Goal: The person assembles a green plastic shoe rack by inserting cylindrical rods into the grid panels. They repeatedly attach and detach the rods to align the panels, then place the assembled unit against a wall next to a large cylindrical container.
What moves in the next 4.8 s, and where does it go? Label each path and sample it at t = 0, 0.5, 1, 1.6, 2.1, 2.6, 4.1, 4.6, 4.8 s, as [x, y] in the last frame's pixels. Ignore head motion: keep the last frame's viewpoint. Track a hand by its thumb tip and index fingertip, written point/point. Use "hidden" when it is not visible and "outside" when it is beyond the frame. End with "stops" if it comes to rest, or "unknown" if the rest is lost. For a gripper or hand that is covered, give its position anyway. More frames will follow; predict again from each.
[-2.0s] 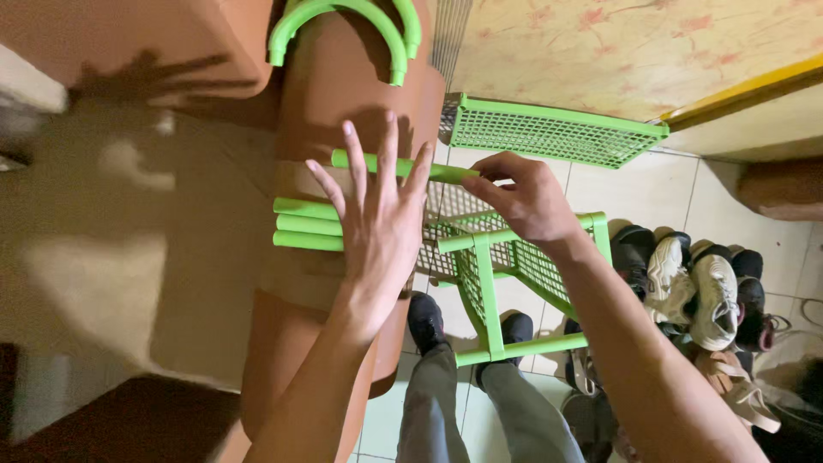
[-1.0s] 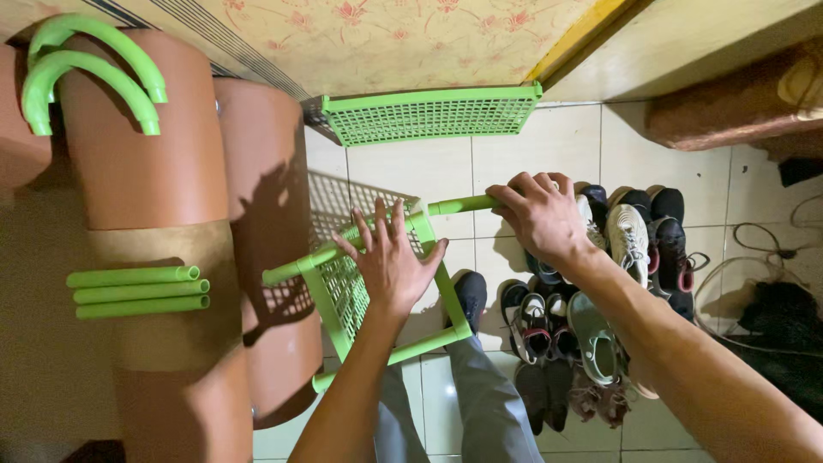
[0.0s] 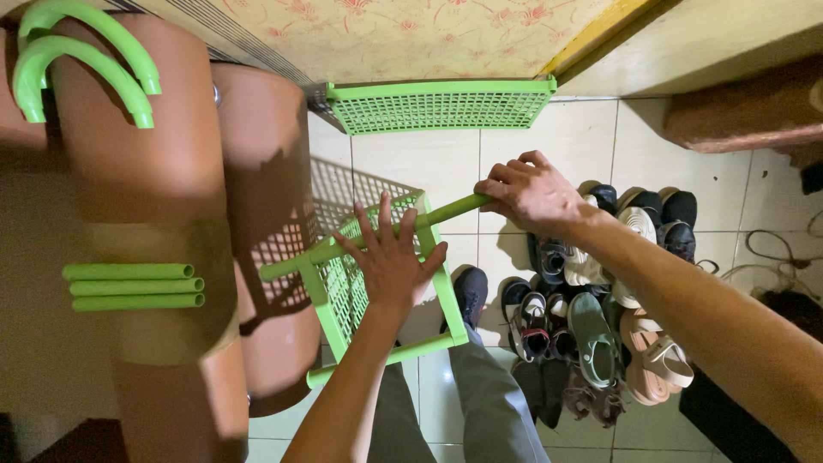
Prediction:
green plastic rod: [481, 199] [492, 212] [492, 210] [491, 219] [488, 220] [488, 217] [486, 208] stops
right hand: [481, 212]/[477, 191] [482, 225]/[485, 207] [477, 226]/[482, 207] [468, 228]/[474, 217] [461, 225]/[473, 219] [456, 227]/[466, 219] [471, 213]/[479, 207] [470, 220]/[478, 206] [467, 219]/[479, 205]

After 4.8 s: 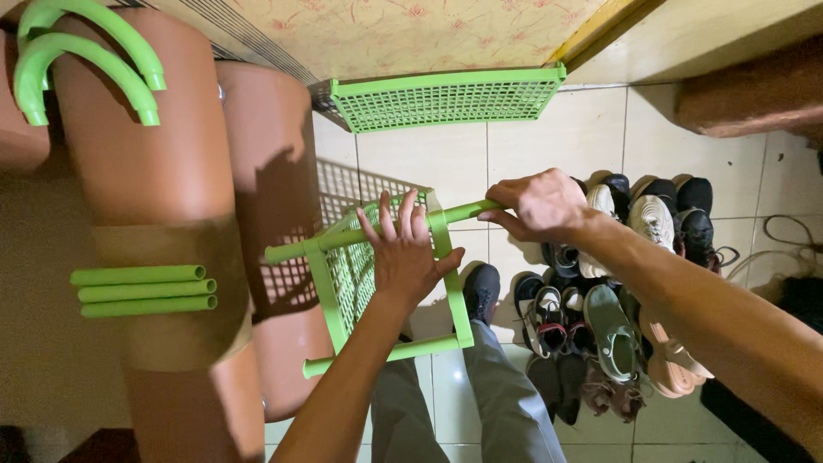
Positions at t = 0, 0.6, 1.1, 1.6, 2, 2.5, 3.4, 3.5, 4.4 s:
green plastic shoe rack frame: [385, 282] [384, 281] [388, 282] [396, 277] [400, 248] [402, 209] stops
green plastic rod: [499, 205] [501, 204] [506, 196] [533, 131] stops
green plastic rod: [138, 274] [138, 274] [138, 274] [138, 274] [138, 274] [138, 274] [128, 253] [123, 255] [403, 252]
left hand: [464, 252]/[414, 206] [463, 252]/[414, 206] [467, 251]/[413, 201] [362, 331]/[363, 281] [363, 294]/[367, 244] [365, 252]/[354, 209] [181, 298]/[99, 262] [171, 298]/[92, 264] [417, 261]/[413, 236]
right hand: [482, 216]/[494, 201] [476, 220]/[487, 202] [470, 216]/[477, 191] [449, 299]/[465, 247] [463, 256]/[473, 212] [449, 226]/[476, 179] [198, 249]/[225, 239] [193, 246]/[215, 239] [420, 282]/[426, 239]

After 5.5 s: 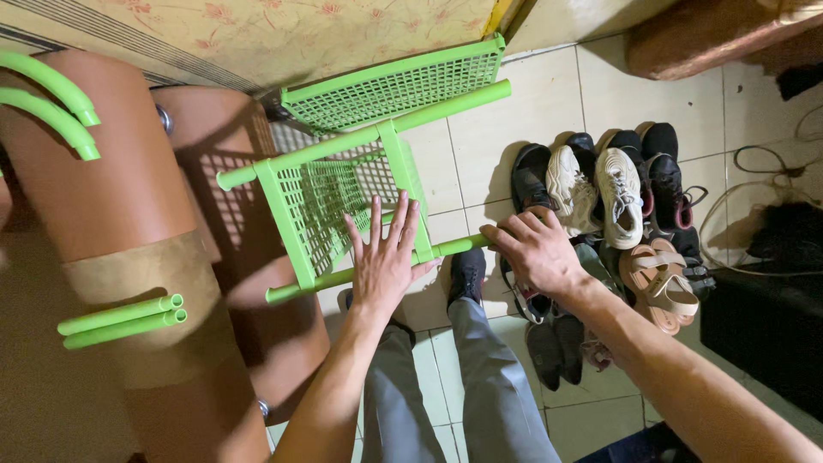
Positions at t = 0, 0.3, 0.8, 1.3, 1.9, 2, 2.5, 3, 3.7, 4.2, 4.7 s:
right hand: [497, 247]/[485, 226] [482, 248]/[481, 228] [482, 251]/[489, 246] [478, 252]/[487, 242] [473, 256]/[476, 234] [467, 253]/[468, 235] [466, 254]/[473, 232] [467, 260]/[472, 238] [455, 263]/[465, 245] [455, 264]/[468, 248] [455, 258]/[473, 239]

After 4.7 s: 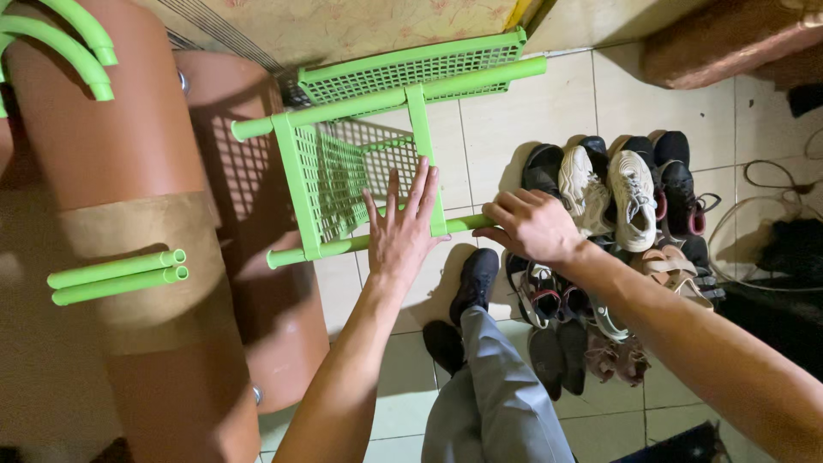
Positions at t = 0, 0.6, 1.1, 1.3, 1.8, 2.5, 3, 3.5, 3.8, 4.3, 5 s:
green plastic shoe rack frame: [360, 174] [360, 167] [357, 169] [358, 168] [360, 160] [361, 175] [371, 234] [383, 232] [388, 234] [395, 231] [412, 241]
green plastic rod: [502, 217] [499, 187] [491, 152] [496, 156] [478, 264] stops
left hand: [447, 249]/[432, 171] [433, 235]/[433, 166] [443, 232]/[430, 163] [434, 220]/[431, 162] [448, 253]/[404, 169] [420, 230]/[375, 173] [406, 168]/[377, 142] [399, 183]/[365, 152] [342, 212]/[321, 183] [344, 216]/[341, 196] [364, 235]/[340, 202]
right hand: [474, 234]/[493, 216] [465, 222]/[478, 224] [466, 228]/[481, 215] [468, 230]/[480, 217] [442, 158]/[460, 142] [414, 161]/[419, 136] [422, 264]/[430, 223] [431, 282]/[436, 245] [432, 271]/[445, 247] [448, 237]/[452, 204] [437, 178]/[459, 181]

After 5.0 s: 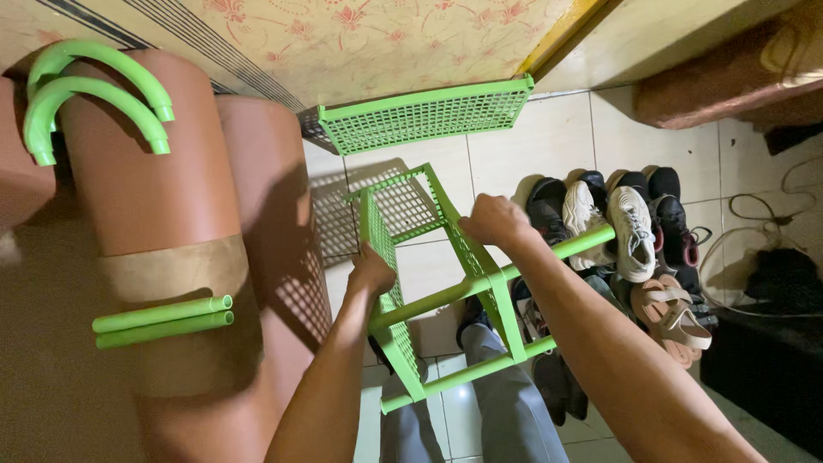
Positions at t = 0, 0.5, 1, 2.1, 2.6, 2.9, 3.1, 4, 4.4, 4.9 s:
green plastic shoe rack frame: [435, 280] [430, 282] [428, 255] [407, 196] [411, 183] [405, 200] [410, 219] [402, 269] [398, 266] [391, 262]
green plastic rod: [162, 314] [162, 314] [162, 314] [162, 314] [162, 314] [162, 314] [162, 314] [162, 314] [162, 314] [132, 308]
left hand: [385, 272]/[361, 240] [396, 289]/[359, 249] [388, 260]/[355, 232] [380, 256]/[367, 243] [378, 261]/[360, 250] [390, 285]/[372, 268] [411, 315]/[391, 310] [426, 232]/[399, 193] [421, 222]/[391, 187] [421, 219]/[390, 181]
right hand: [463, 222]/[483, 224] [464, 266]/[476, 253] [477, 298]/[490, 264] [454, 220]/[479, 195] [467, 224]/[486, 207] [458, 245]/[460, 237] [464, 263]/[465, 255] [488, 223]/[493, 205] [235, 281]/[257, 262] [202, 286]/[227, 272]

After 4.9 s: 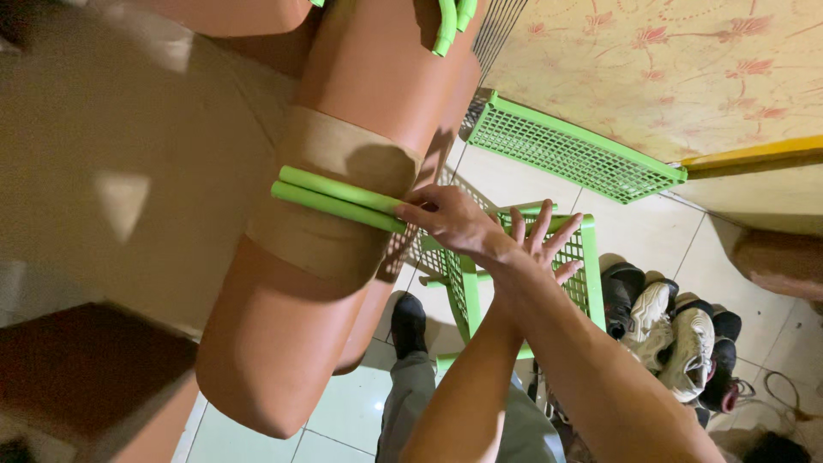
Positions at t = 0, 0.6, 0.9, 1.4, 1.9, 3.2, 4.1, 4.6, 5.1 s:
green plastic shoe rack frame: [525, 283] [525, 296] [530, 298] [522, 307] [525, 305] [520, 296] stops
green plastic rod: [345, 192] [660, 209] [649, 259] [649, 258] [644, 252] [657, 263] [649, 274] [647, 271] [657, 272]
left hand: [579, 264]/[578, 216] [576, 276]/[579, 226] [588, 268]/[559, 227] [590, 276]/[561, 228] [591, 278]/[563, 233] [601, 274]/[575, 237] [596, 281]/[580, 241] stops
right hand: [402, 209]/[408, 207] [729, 180]/[707, 168] [629, 255]/[635, 225] [634, 264]/[637, 243] [634, 260]/[641, 240] [645, 269]/[655, 253] [640, 281]/[640, 264] [638, 273]/[645, 263] [635, 282]/[644, 263]

